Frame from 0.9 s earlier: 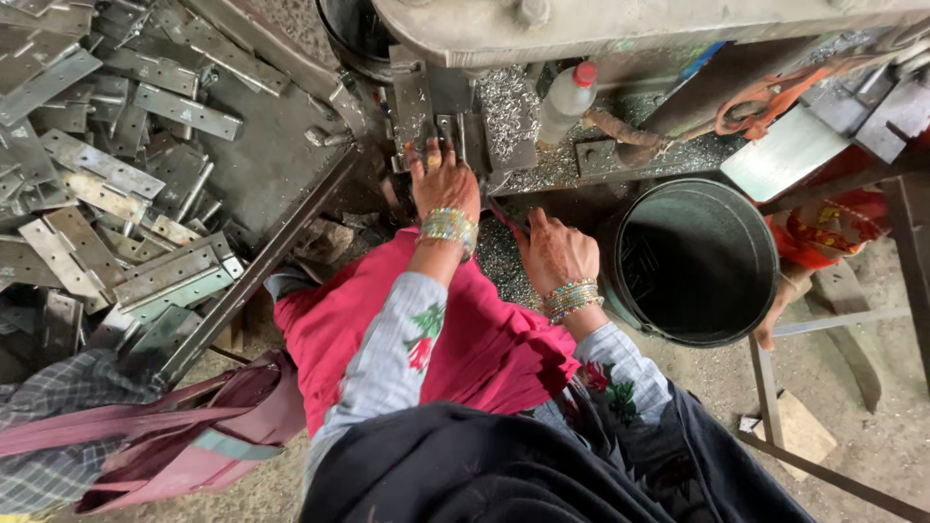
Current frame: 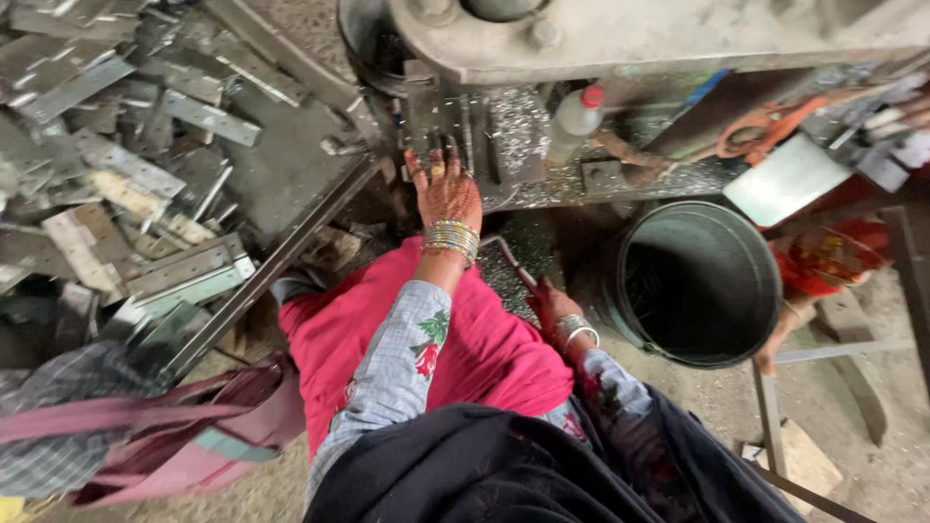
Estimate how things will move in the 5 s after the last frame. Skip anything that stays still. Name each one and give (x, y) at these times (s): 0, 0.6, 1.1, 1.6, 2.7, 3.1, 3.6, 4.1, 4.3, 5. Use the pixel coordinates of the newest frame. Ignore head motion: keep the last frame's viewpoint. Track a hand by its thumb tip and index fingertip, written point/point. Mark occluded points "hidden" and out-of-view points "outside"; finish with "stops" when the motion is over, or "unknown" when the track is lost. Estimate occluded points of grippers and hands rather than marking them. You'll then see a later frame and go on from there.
bent metal lever with red grip: (517, 269) (514, 271) (519, 273) (492, 209) (521, 219) (516, 225) (497, 235) stops
folded steel hinge: (183, 266) (183, 266) (183, 266) (183, 266) (183, 266) (183, 266) (183, 266) (192, 251) (204, 262) (298, 180)
open steel hinge: (459, 128) (451, 123) (460, 107) (448, 106) stops
left hand: (467, 179)/(459, 170) (464, 171)/(459, 164) (475, 143)/(472, 135) (244, 253)/(222, 228) (212, 300)/(155, 277) (207, 292)/(150, 266) (174, 287)/(158, 256) (194, 282)/(165, 246) (190, 261)/(181, 241) (286, 205)/(270, 172)
right hand: (522, 292)/(534, 275) (523, 292)/(537, 282) (527, 299)/(538, 278) (518, 205)/(531, 200) (572, 208)/(583, 213) (553, 206)/(570, 218) (530, 224)/(539, 228) (520, 227)/(527, 228) stops

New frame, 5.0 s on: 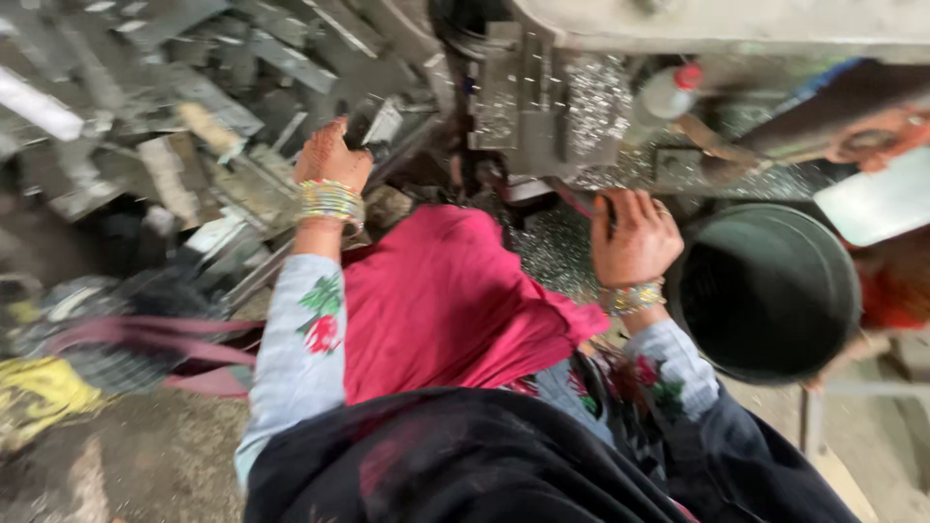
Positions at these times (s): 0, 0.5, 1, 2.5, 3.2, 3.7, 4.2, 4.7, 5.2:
bent metal lever with red grip: (573, 199) (579, 199) (570, 248) (565, 248) (564, 249) (570, 247) (571, 250) (568, 220) (584, 226)
folded steel hinge: (378, 131) (350, 161) stops
open steel hinge: (541, 76) (534, 92) (531, 112) (532, 113) (522, 95) (525, 90) (528, 80) (539, 135) (544, 116)
left hand: (363, 156)/(351, 121) (533, 178)/(528, 160) (532, 162)/(526, 152) (531, 150)/(522, 143) (533, 133)/(528, 129) (532, 132)/(529, 126) (527, 113)/(524, 107) (526, 204)/(526, 174) (567, 147)/(559, 144)
right hand: (599, 198)/(604, 198) (585, 214)/(599, 199) (574, 272)/(589, 262) (564, 265)/(584, 260) (561, 268)/(583, 263) (562, 268)/(579, 265) (565, 271)/(582, 271) (571, 234)/(592, 227) (578, 233)/(597, 223)

